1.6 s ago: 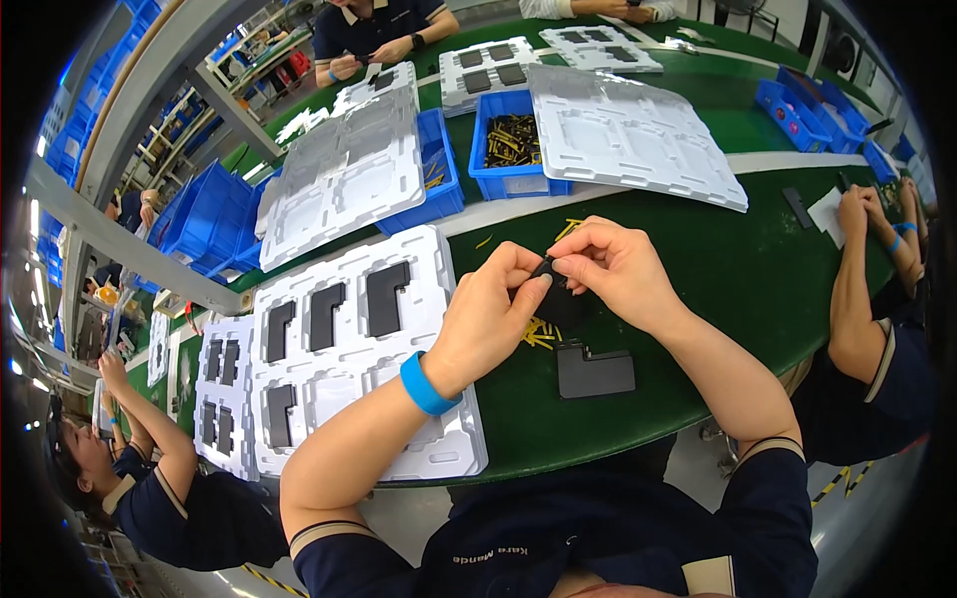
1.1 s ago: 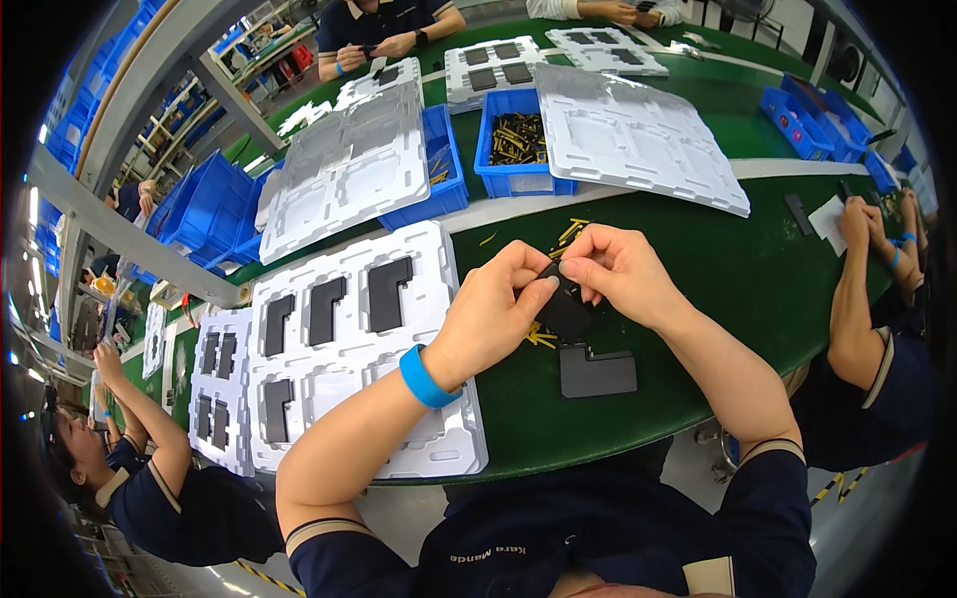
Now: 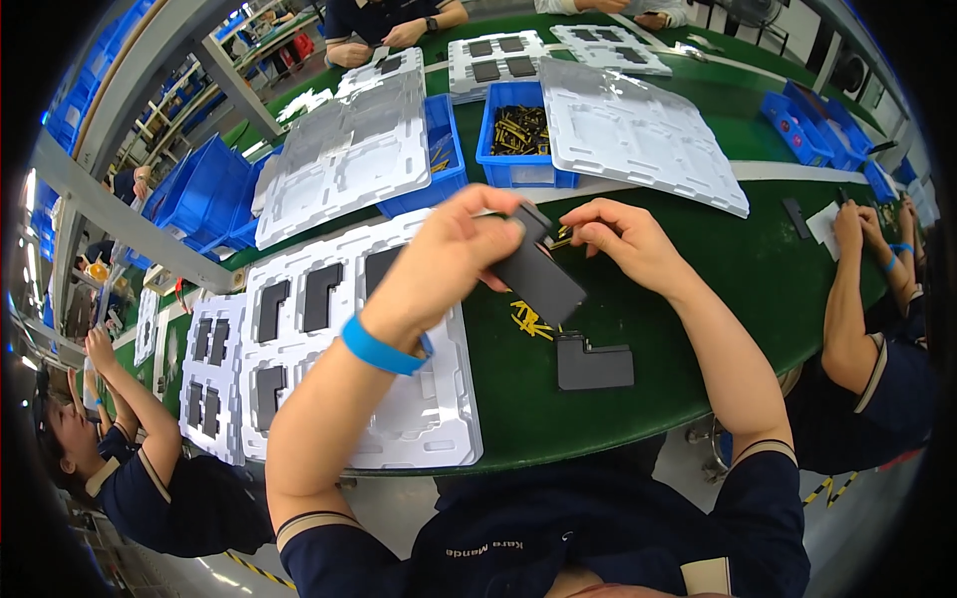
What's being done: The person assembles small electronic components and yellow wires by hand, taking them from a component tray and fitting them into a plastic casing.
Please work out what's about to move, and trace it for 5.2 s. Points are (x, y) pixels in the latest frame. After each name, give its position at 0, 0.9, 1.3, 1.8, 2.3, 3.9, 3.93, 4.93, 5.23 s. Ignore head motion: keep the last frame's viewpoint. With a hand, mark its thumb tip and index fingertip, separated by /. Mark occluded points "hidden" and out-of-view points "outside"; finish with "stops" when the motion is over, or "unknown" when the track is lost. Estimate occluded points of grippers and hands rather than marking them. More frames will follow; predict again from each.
black L-shaped plastic casing: (535, 272) (313, 398) (316, 384) stops
black L-shaped plastic casing: (594, 366) (594, 366) (594, 366) (594, 366) (594, 366) (557, 279) (559, 279) (565, 294) (559, 291)
small yellow-backed black strip: hidden hidden hidden (557, 264) (559, 269) (560, 242) (560, 243) hidden hidden
left hand: (516, 230)/(521, 213) (321, 366)/(313, 363) (336, 323)/(322, 317) (548, 278)/(541, 268) (546, 282)/(537, 283) (552, 272)/(542, 258) (552, 270)/(541, 257) (554, 275)/(543, 261) (547, 266)/(549, 238)
right hand: (579, 237)/(566, 229) (580, 238)/(584, 234) (576, 238)/(569, 233) (570, 267)/(570, 257) (570, 260)/(575, 254) (572, 247)/(572, 243) (570, 248)/(570, 244) (563, 252)/(568, 260) (575, 226)/(570, 249)

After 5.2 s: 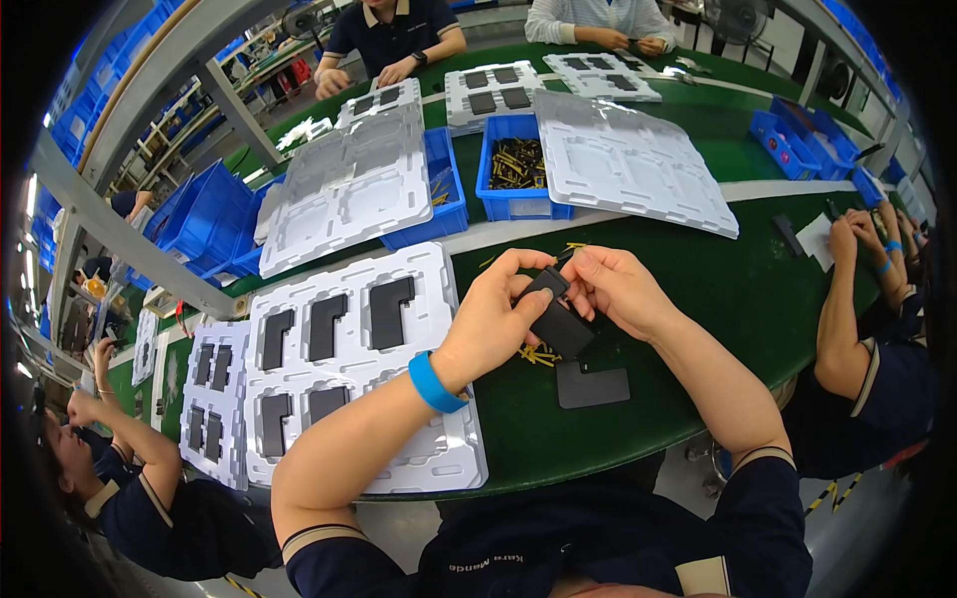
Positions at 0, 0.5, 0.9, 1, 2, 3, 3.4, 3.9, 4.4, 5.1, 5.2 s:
black L-shaped plastic casing: (558, 318) (555, 318) (549, 320) (548, 321) (548, 314) (398, 370) (397, 415) (396, 412) (403, 411) (389, 402) (389, 402)
left hand: (545, 295)/(547, 267) (541, 297)/(539, 278) (540, 302)/(544, 277) (539, 303)/(543, 280) (535, 289)/(534, 265) (399, 340)/(405, 305) (395, 393)/(385, 382) (389, 391)/(376, 377) (407, 412)/(390, 386) (528, 332)/(523, 326) (528, 330)/(522, 327)
right hand: (572, 256)/(567, 278) (560, 276)/(564, 287) (560, 285)/(567, 292) (560, 287)/(568, 291) (569, 281)/(561, 278) (565, 292)/(570, 283) (577, 268)/(571, 259) (571, 284)/(560, 280) (567, 284)/(558, 279) (552, 322)/(553, 315) (552, 324)/(553, 316)

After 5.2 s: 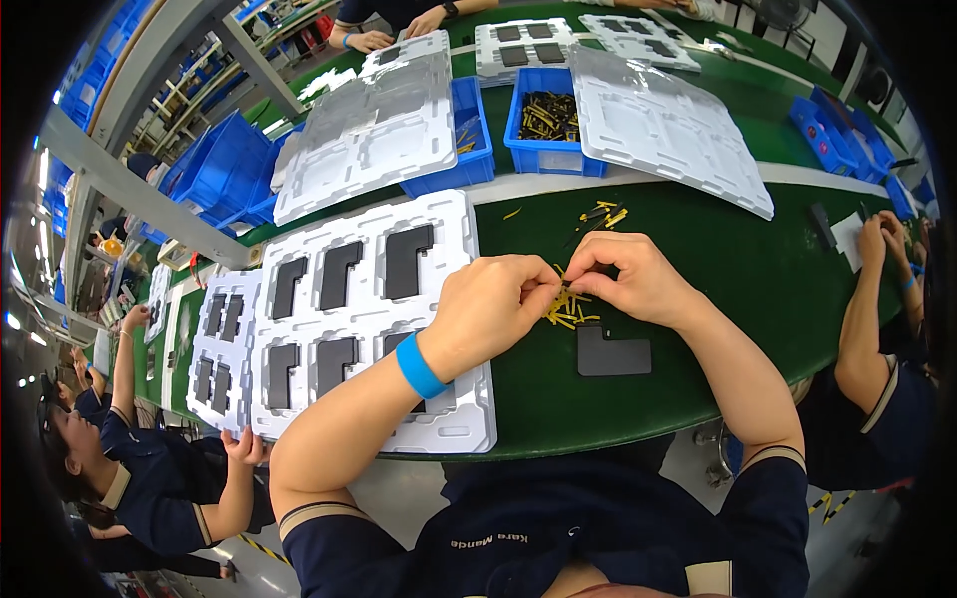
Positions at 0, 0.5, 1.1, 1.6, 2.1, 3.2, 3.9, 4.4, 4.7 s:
black L-shaped plastic casing: (613, 354) (613, 354) (613, 354) (613, 354) (613, 354) (613, 354) (614, 357) (603, 333) (592, 291)
white molded plastic tray: (667, 127) (667, 127) (671, 123) (669, 119) (519, 172) (368, 319) stops
left hand: (550, 290)/(544, 287) (540, 299)/(532, 299) (551, 295)/(536, 295) (549, 276)/(537, 284) (425, 185)/(418, 161) (269, 369)/(253, 340) (572, 379)/(580, 325) (579, 340)/(581, 297) (581, 287)/(572, 274)
right hand: (576, 286)/(577, 278) (599, 238)/(600, 232) (693, 184)/(698, 162) (688, 186)/(696, 157) (605, 266)/(602, 215) (645, 198)/(641, 164) (612, 233)/(606, 217) (605, 241)/(606, 234) (606, 242)/(601, 233)

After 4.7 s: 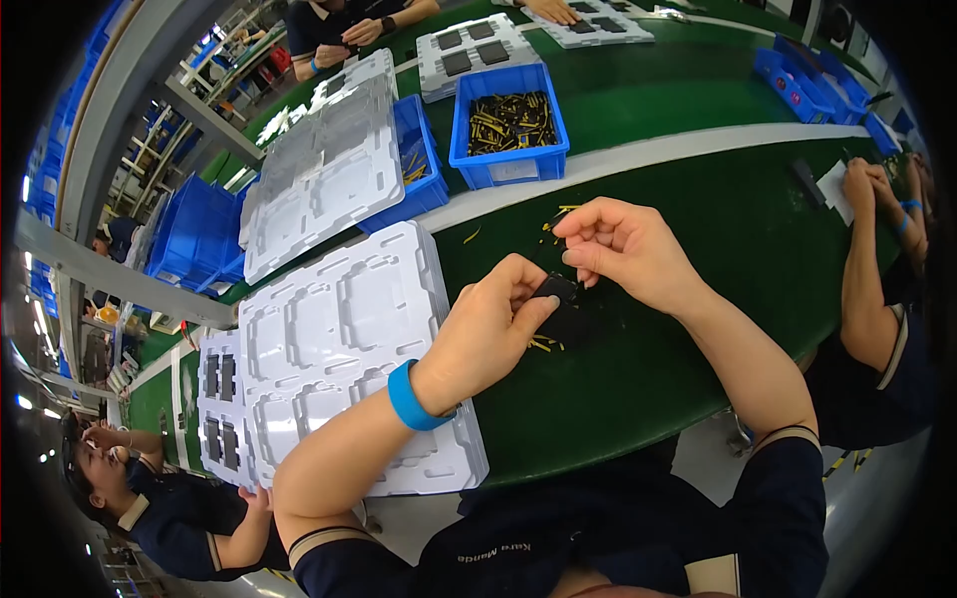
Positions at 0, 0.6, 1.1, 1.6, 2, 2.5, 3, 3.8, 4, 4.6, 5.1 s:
black L-shaped plastic casing: (561, 308) (560, 303) (558, 301) (560, 307) (561, 309) (553, 296) (550, 297) (538, 307) (465, 251) (373, 302) (381, 297)
left hand: (552, 303)/(540, 290) (546, 292)/(531, 284) (543, 290)/(527, 283) (542, 291)/(529, 281) (541, 285)/(529, 276) (533, 266)/(524, 260) (535, 270)/(526, 258) (522, 258)/(528, 239) (436, 221)/(447, 195) (366, 275)/(356, 267) (399, 296)/(370, 266)
right hand: (569, 252)/(564, 243) (562, 269)/(555, 261) (558, 270)/(555, 259) (558, 267)/(561, 273) (556, 254)/(561, 270) (567, 233)/(561, 258) (560, 255)/(566, 263) (567, 252)/(566, 249) (583, 223)/(573, 233) (574, 237)/(568, 253) (567, 254)/(568, 263)

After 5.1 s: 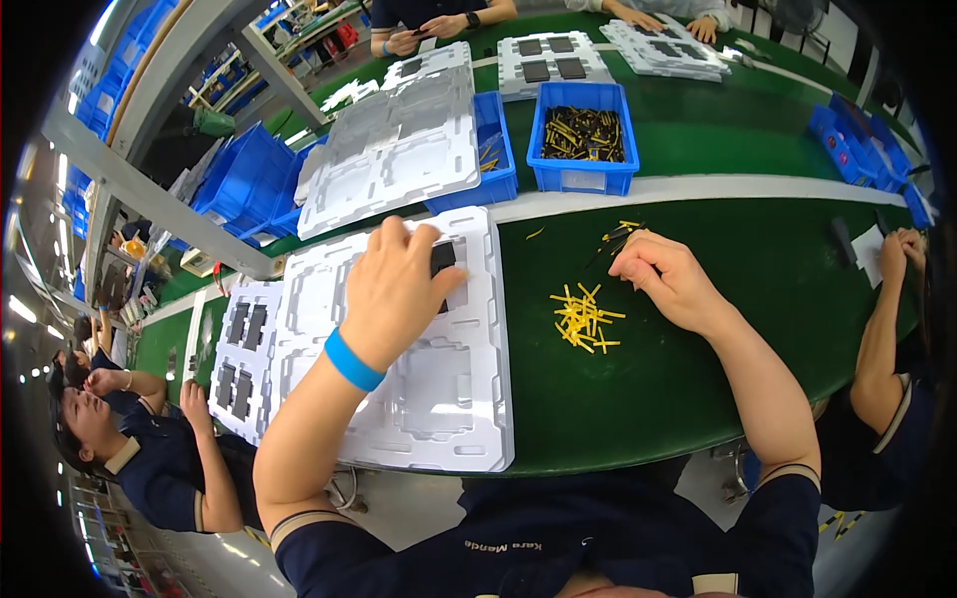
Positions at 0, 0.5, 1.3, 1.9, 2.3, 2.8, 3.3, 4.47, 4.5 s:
stack of black plastic casings: (843, 241) (843, 241) (843, 241) (824, 219) (777, 216) (629, 363) (657, 374) stops
black L-shaped plastic casing: hidden hidden hidden hidden hidden hidden (650, 364) (586, 324) (582, 324)
left hand: (455, 275)/(433, 242) (433, 287)/(411, 250) (558, 325)/(573, 272) (551, 324)/(560, 285) (554, 326)/(563, 291) (558, 328)/(563, 303) (566, 328)/(567, 310) (584, 302)/(595, 260) (584, 302)/(597, 263)
right hand: (622, 263)/(620, 272) (617, 265)/(616, 272) (704, 182)/(711, 167) (810, 223)/(831, 210) (757, 235)/(776, 192) (617, 396)/(609, 323) (627, 345)/(625, 307) (635, 245)/(646, 235) (636, 245)/(647, 234)

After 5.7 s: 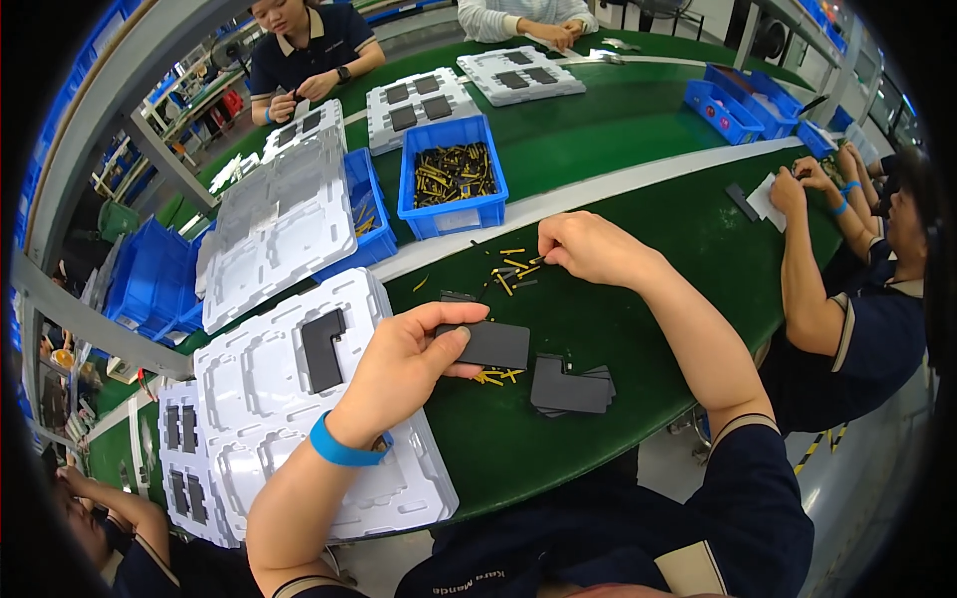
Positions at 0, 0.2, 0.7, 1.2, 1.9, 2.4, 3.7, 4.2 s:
black L-shaped plastic casing: (487, 342) (492, 330) (488, 327) (481, 343) (475, 351) (476, 352) (466, 339) (469, 334)
small yellow-backed black strip: hidden hidden (544, 270) (538, 271) (480, 338) (476, 327) (470, 299) (473, 299)
left hand: (465, 333)/(484, 314) (471, 328)/(490, 308) (466, 318)/(483, 302) (468, 331)/(483, 321) (473, 342)/(472, 339) (471, 342)/(470, 344) (456, 334)/(446, 320) (460, 331)/(448, 321)
right hand: (552, 259)/(549, 251) (547, 257)/(542, 250) (545, 257)/(544, 253) (548, 265)/(552, 257) (492, 347)/(499, 331) (483, 326)/(493, 316) (479, 302)/(476, 295) (482, 302)/(478, 298)

